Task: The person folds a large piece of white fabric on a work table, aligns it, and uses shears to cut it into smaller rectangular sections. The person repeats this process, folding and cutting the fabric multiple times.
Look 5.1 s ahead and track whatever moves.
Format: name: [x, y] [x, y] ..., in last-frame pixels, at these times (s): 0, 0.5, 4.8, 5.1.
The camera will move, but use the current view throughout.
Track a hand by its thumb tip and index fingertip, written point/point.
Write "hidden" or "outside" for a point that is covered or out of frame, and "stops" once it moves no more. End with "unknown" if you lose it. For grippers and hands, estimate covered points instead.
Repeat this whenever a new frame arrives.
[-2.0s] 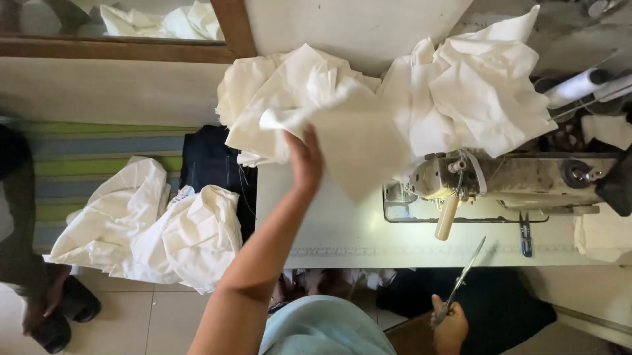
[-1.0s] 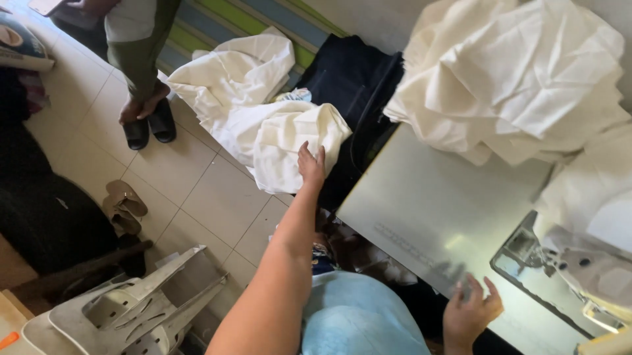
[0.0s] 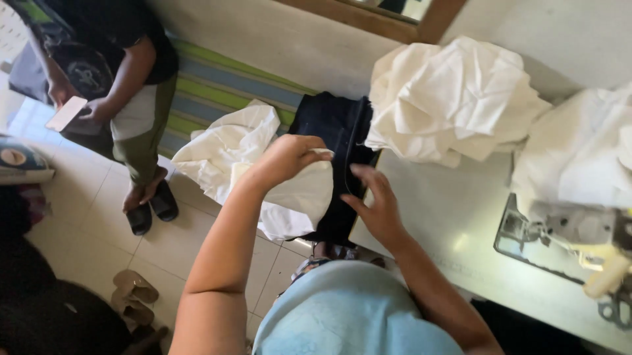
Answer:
long white fabric: [291, 192] [303, 204] [475, 288] [412, 277]
left hand: [323, 155]/[324, 151] [313, 164]/[322, 158] [287, 175]/[301, 165] [216, 160]/[210, 163]
right hand: [346, 194]/[355, 171] [358, 183]/[365, 180] unknown

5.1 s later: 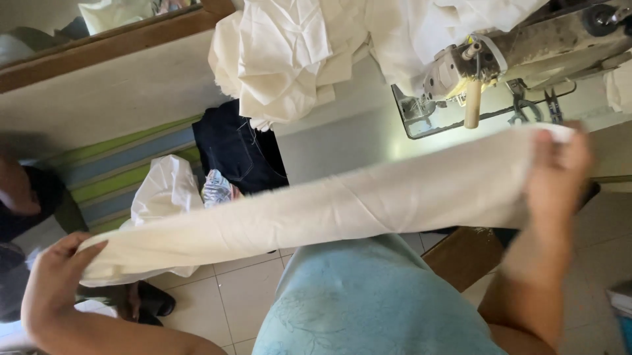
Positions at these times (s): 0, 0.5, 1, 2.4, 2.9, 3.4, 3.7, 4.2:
long white fabric: [326, 210] [279, 157] [289, 153] [299, 156] [295, 163] [285, 168] [294, 170] [290, 174]
left hand: [104, 242]/[101, 248] [318, 169]/[315, 150] [338, 174]/[340, 148] [404, 147]/[403, 134] [334, 157]/[318, 150] [311, 163]/[289, 156] [314, 167]/[312, 153] [240, 190]/[243, 182]
right hand: [540, 129]/[544, 137] [402, 108]/[410, 109] [405, 160]/[400, 147] [390, 132]/[391, 112] [375, 188]/[386, 156] [401, 178]/[389, 149] [423, 141]/[435, 150] [422, 137]/[431, 148]

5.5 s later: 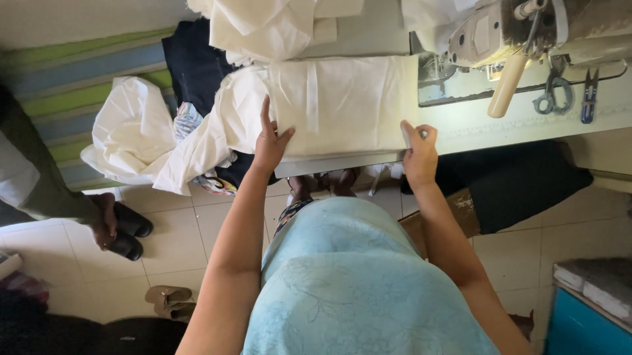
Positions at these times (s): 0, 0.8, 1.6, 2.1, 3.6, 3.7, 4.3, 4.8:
long white fabric: [272, 110] [257, 108] [255, 110] [257, 107] [267, 111] [262, 111] stops
left hand: [290, 131]/[269, 103] [283, 136]/[282, 120] [276, 135]/[278, 120] [273, 135]/[278, 117] [273, 141]/[280, 123] stops
right hand: [414, 150]/[405, 124] [395, 135]/[378, 120] [392, 121]/[378, 109] [397, 127]/[382, 111] [399, 134]/[400, 130] [399, 135]/[400, 130] [391, 132]/[401, 128] [397, 138]/[392, 132]

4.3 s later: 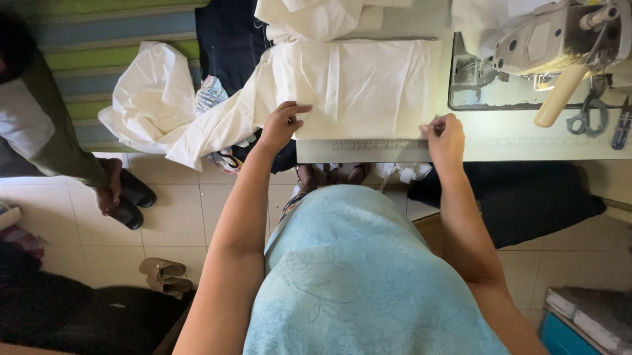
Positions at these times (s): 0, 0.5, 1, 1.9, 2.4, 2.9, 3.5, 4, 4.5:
large metal shears: [591, 106] [591, 106] [591, 106] [591, 106] [583, 99] [468, 164] [390, 205] [358, 176] [353, 168]
long white fabric: [291, 94] [290, 89] [292, 81] [307, 85] [311, 93] [312, 104] [290, 104] [283, 110] [279, 111]
left hand: [299, 123]/[308, 108] [301, 121]/[309, 105] [304, 121]/[310, 103] [355, 104]/[356, 76] [381, 106]/[381, 76] [437, 105]/[438, 79] [341, 110]/[342, 85] [339, 111]/[342, 87] [337, 110]/[337, 85]
right hand: [422, 129]/[433, 126] [427, 136]/[423, 129] [431, 137]/[429, 132] [408, 93]/[419, 69] [573, 123]/[578, 112] [455, 188]/[454, 189] [389, 244]/[389, 234] [347, 208]/[354, 211] [342, 190]/[352, 202]

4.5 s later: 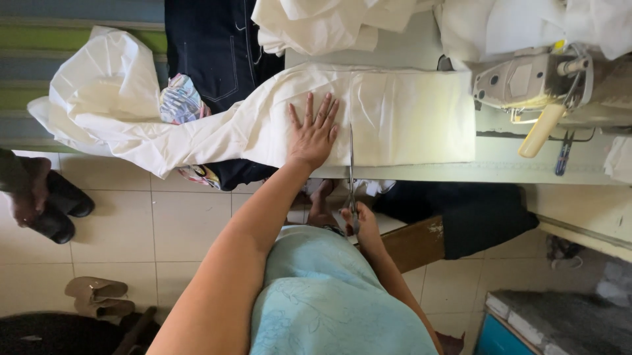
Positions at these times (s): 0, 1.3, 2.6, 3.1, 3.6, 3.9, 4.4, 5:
large metal shears: [352, 184] [347, 142] [346, 126] [492, 198] [405, 199] [438, 178] [403, 227] [415, 214]
long white fabric: [272, 120] [253, 126] [225, 131] [206, 121] stops
folded white fabric rectangle: hidden hidden [410, 117] [410, 117] [365, 121] [371, 123] [382, 124] [391, 125]
left hand: [338, 125]/[339, 100] [331, 108]/[323, 78] [316, 115]/[313, 92] [315, 101]/[321, 82] [365, 130]/[369, 113] [377, 134]/[381, 110] [386, 168]/[387, 165] [389, 150]/[396, 125]
right hand: [339, 207]/[348, 219] [337, 171]/[343, 183] [336, 152]/[346, 163] [462, 199]/[465, 214] [395, 205]/[400, 203] [418, 198]/[416, 204] [407, 262]/[382, 244] [427, 243]/[392, 236]

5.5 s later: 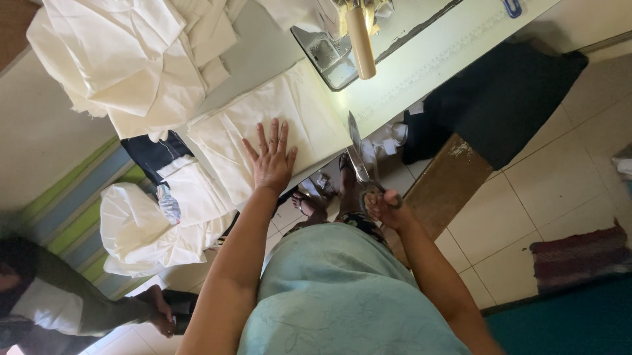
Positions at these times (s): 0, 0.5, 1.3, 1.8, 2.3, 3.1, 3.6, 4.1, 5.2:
large metal shears: [362, 168] [357, 162] [352, 155] [350, 144] [345, 133] [348, 143] [345, 141] [348, 137] [418, 53]
folded white fabric rectangle: [270, 130] [271, 135] [270, 142] [272, 147] [269, 150] [271, 151] [271, 150] [272, 151] [279, 142]
left hand: [296, 148]/[286, 123] [299, 154]/[295, 130] [300, 161]/[298, 136] [301, 165]/[299, 141] [301, 167]/[300, 142] [301, 170]/[299, 144] [301, 169]/[300, 145] [301, 170]/[300, 145] [274, 119]/[270, 100]
right hand: [395, 190]/[370, 203] [382, 186]/[360, 199] [372, 186]/[357, 197] [372, 164]/[349, 180] [366, 152]/[346, 168] [374, 157]/[352, 178] [363, 153]/[341, 173] [366, 158]/[355, 170] [408, 89]/[421, 78]

